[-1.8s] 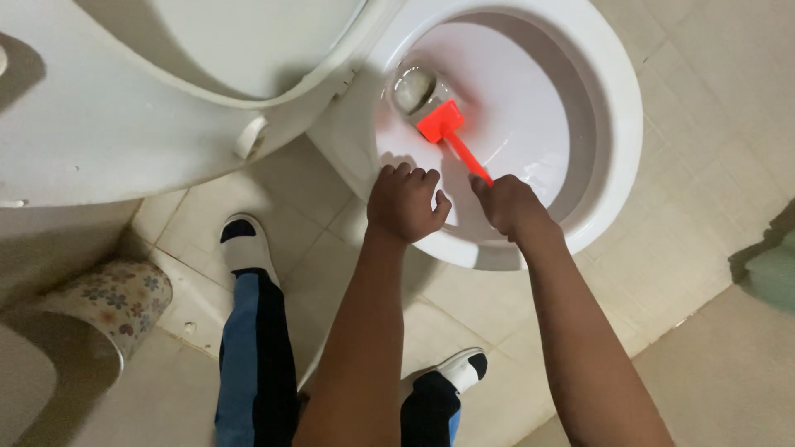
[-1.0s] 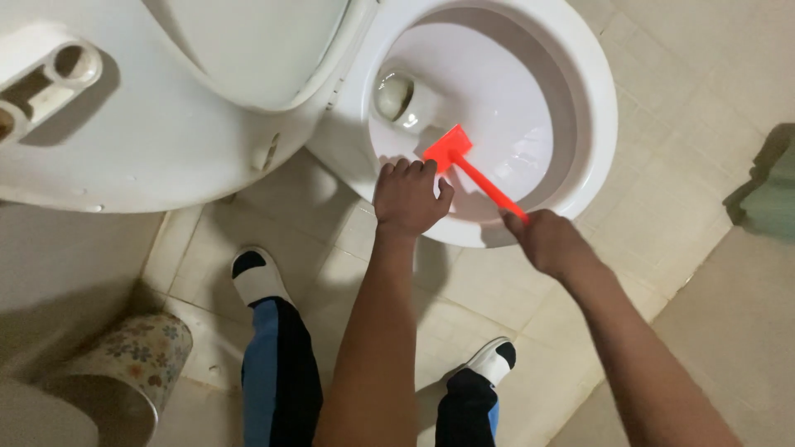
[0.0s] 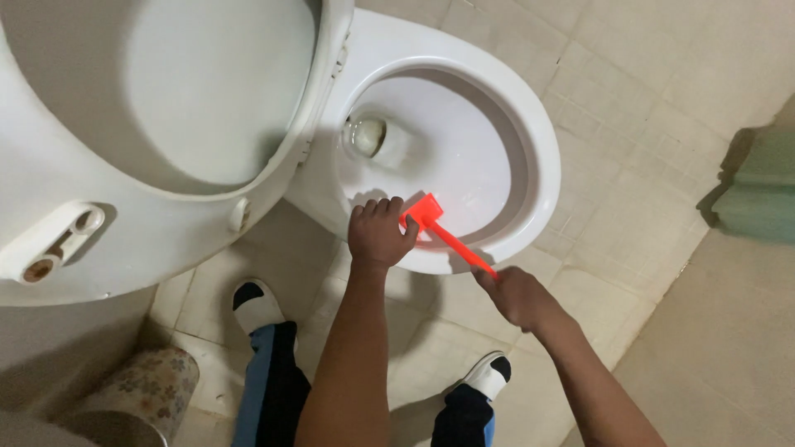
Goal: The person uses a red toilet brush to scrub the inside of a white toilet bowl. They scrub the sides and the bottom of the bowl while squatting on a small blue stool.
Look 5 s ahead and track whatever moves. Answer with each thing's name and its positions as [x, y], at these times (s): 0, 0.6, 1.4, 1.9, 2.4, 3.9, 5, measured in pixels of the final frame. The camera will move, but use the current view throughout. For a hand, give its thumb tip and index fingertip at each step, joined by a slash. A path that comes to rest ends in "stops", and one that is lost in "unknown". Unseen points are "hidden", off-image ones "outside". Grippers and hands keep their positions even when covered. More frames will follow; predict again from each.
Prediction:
red toilet brush: [457, 246] [421, 216] [411, 196] [405, 180] [404, 162] [426, 202] [508, 161]
left hand: [407, 217]/[395, 208] [405, 217]/[393, 200] [409, 214]/[395, 186] [409, 215]/[396, 187] [405, 214]/[393, 208] stops
right hand: [475, 268]/[504, 308] [443, 227]/[474, 252] [436, 198]/[459, 229] [430, 188]/[451, 218] [429, 173]/[450, 206] [451, 208]/[488, 247] [525, 200]/[552, 217]

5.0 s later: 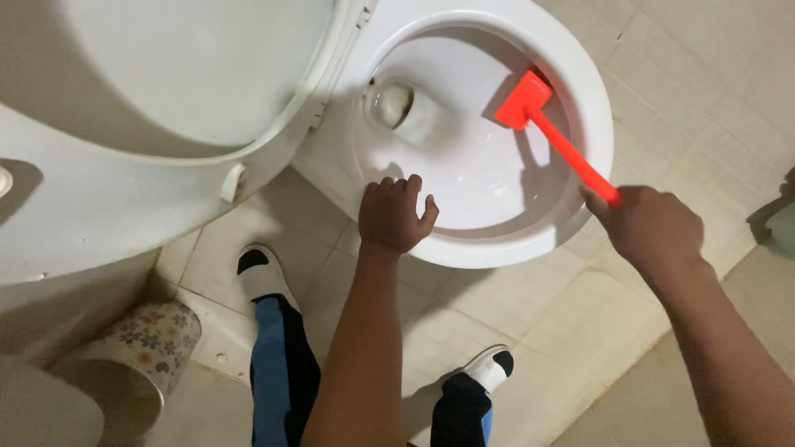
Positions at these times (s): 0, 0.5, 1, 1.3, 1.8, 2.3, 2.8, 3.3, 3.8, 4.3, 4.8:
red toilet brush: [565, 149] [474, 118] [547, 133] [466, 112] [520, 192] [478, 170] [513, 142] [523, 242] [514, 221] [515, 182] [484, 233]
right hand: [582, 197]/[612, 220] [496, 150]/[525, 159] [567, 180]/[593, 196] [489, 149]/[522, 160] [540, 231]/[567, 265] [495, 201]/[527, 232] [530, 180]/[557, 215] [550, 284]/[585, 315] [529, 257]/[559, 294] [512, 215]/[533, 249] [486, 265]/[504, 294]

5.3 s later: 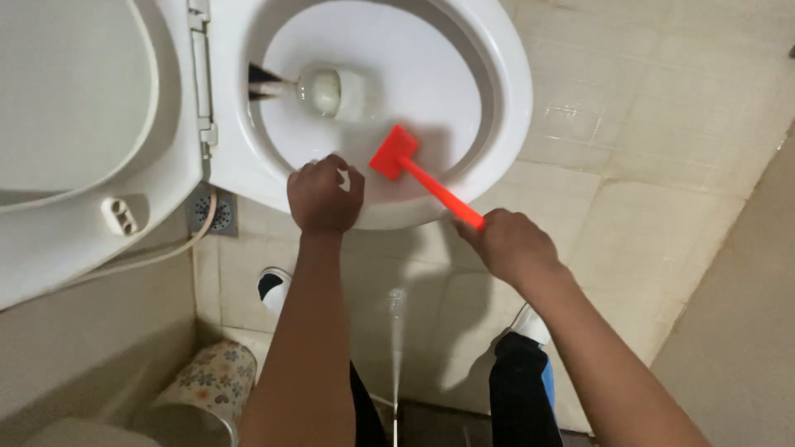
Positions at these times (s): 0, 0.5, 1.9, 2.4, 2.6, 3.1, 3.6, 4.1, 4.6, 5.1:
red toilet brush: [436, 189] [428, 132] [379, 182] [370, 180] [340, 147] [337, 157] [342, 148] [388, 156] [382, 149] [389, 155]
left hand: [350, 168]/[344, 174] [351, 174]/[343, 179] [345, 181]/[340, 187] [349, 184]/[342, 188] [350, 187]/[347, 191] [348, 193]/[342, 199] [351, 196]/[344, 203] [341, 192]/[335, 199] [340, 186]/[333, 194] [349, 187]/[343, 193]
right hand: [454, 225]/[491, 245] [440, 164]/[477, 196] [403, 190]/[451, 207] [394, 184]/[444, 200] [362, 158]/[411, 184] [353, 168]/[397, 197] [359, 160]/[405, 188] [423, 196]/[444, 205] [431, 193]/[443, 200] [439, 196]/[450, 197]

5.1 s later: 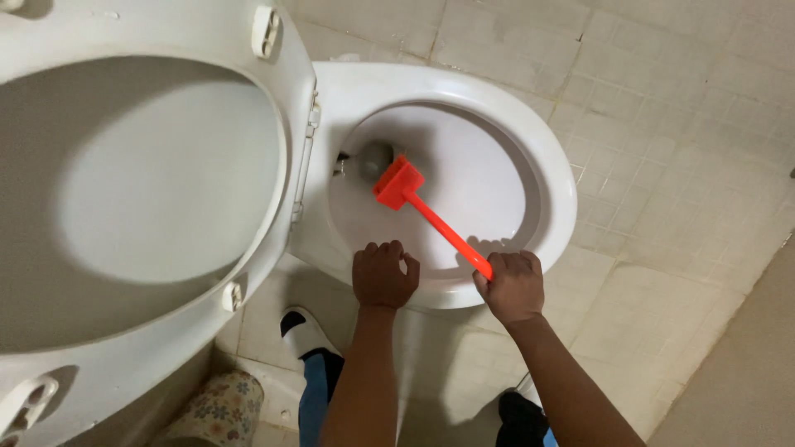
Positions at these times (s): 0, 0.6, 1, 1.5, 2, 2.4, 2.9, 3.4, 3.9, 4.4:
red toilet brush: [441, 226] [438, 233] [431, 230] [435, 230] [438, 235] [439, 232] [441, 236] [439, 242] [456, 232] [442, 224]
right hand: [482, 267]/[492, 269] [475, 271]/[490, 272] [472, 266]/[483, 268] [477, 267]/[488, 270] [480, 272]/[492, 275] [483, 270]/[496, 274] [483, 274]/[497, 273] [481, 279]/[495, 275] [494, 277]/[506, 278] [476, 268]/[487, 268]

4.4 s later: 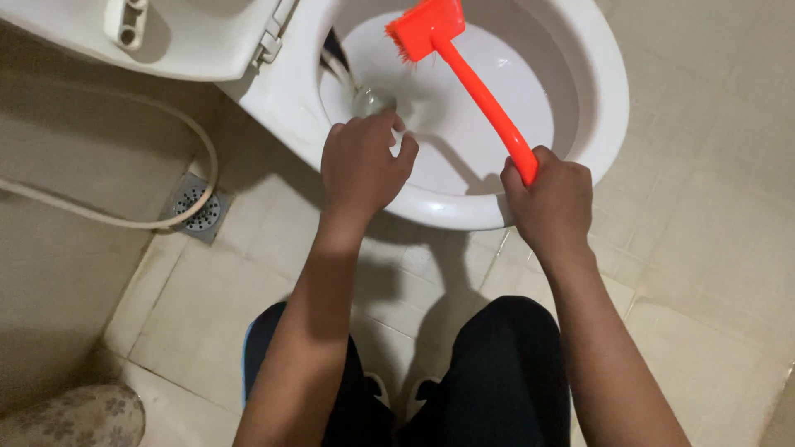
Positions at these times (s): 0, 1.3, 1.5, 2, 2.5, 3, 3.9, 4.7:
red toilet brush: [478, 92] [591, 172] [541, 127] [535, 92] [517, 76] [556, 79] [474, 66] [520, 81]
left hand: [408, 137]/[399, 133] [418, 143]/[411, 148] [417, 144]/[409, 146] [408, 141]/[402, 144] [403, 134]/[399, 138] stops
right hand: [511, 164]/[522, 173] [621, 208]/[653, 215] [563, 163]/[591, 169] [556, 123]/[588, 125] [540, 107]/[569, 102] [588, 121]/[616, 116] [495, 105]/[519, 101] [533, 118]/[571, 107]

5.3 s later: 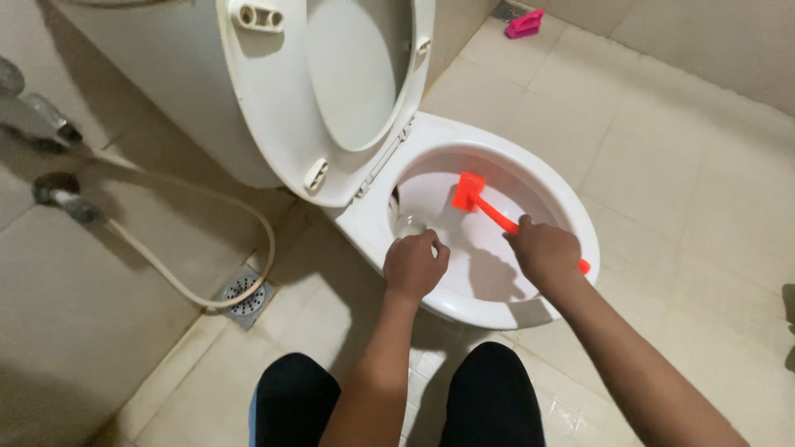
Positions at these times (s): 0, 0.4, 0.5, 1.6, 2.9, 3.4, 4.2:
red toilet brush: [499, 219] [481, 210] [473, 214] [474, 213] [461, 206] [458, 249] [473, 268]
right hand: [505, 236]/[528, 233] [488, 231]/[506, 228] [479, 234]/[497, 230] [483, 234]/[499, 233] [472, 219]/[491, 244] [477, 250]/[501, 275] [483, 284]/[505, 293]

